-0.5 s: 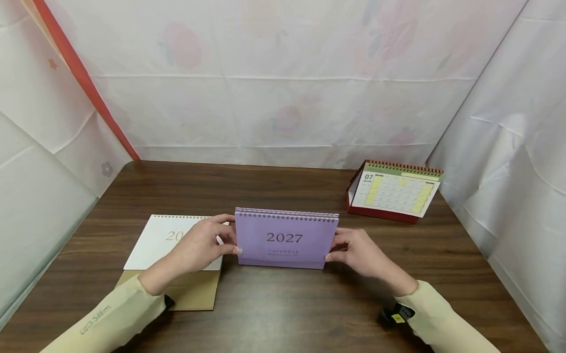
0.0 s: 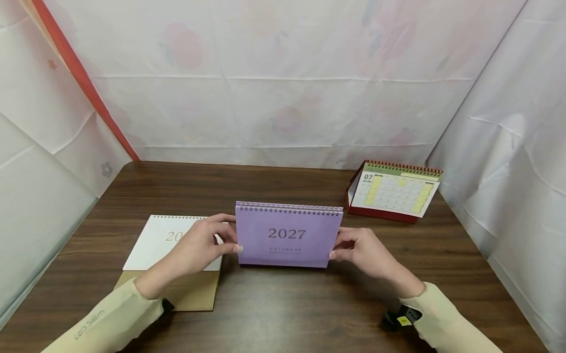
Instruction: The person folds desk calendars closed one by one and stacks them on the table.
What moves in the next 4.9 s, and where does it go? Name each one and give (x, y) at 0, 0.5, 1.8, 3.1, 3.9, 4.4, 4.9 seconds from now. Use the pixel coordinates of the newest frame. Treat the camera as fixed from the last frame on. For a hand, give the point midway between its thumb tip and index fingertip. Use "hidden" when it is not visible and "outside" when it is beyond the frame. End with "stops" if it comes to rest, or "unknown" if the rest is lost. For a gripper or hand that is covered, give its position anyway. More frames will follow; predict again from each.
purple desk calendar: (287, 235) (288, 225) (284, 251) stops
left hand: (230, 248) (232, 239) (240, 252) (250, 281) (249, 264) (244, 249) (240, 235)
right hand: (322, 256) (323, 242) (315, 246) (305, 281) (307, 271) (310, 264) (316, 258)

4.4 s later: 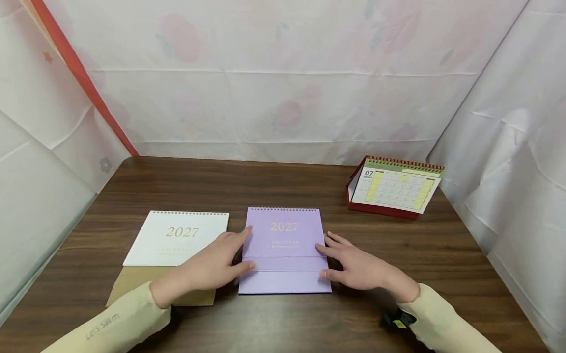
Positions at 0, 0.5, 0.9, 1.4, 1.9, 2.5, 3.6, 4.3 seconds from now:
purple desk calendar: (285, 248) (284, 245) (282, 244) (245, 245) (204, 244) (170, 252) (176, 254) (182, 254)
left hand: (245, 245) (240, 232) (238, 236) (205, 229) (163, 222) (131, 227) (144, 225) unknown
right hand: (310, 260) (316, 254) (320, 246) (287, 247) (245, 246) (209, 253) (219, 254) unknown

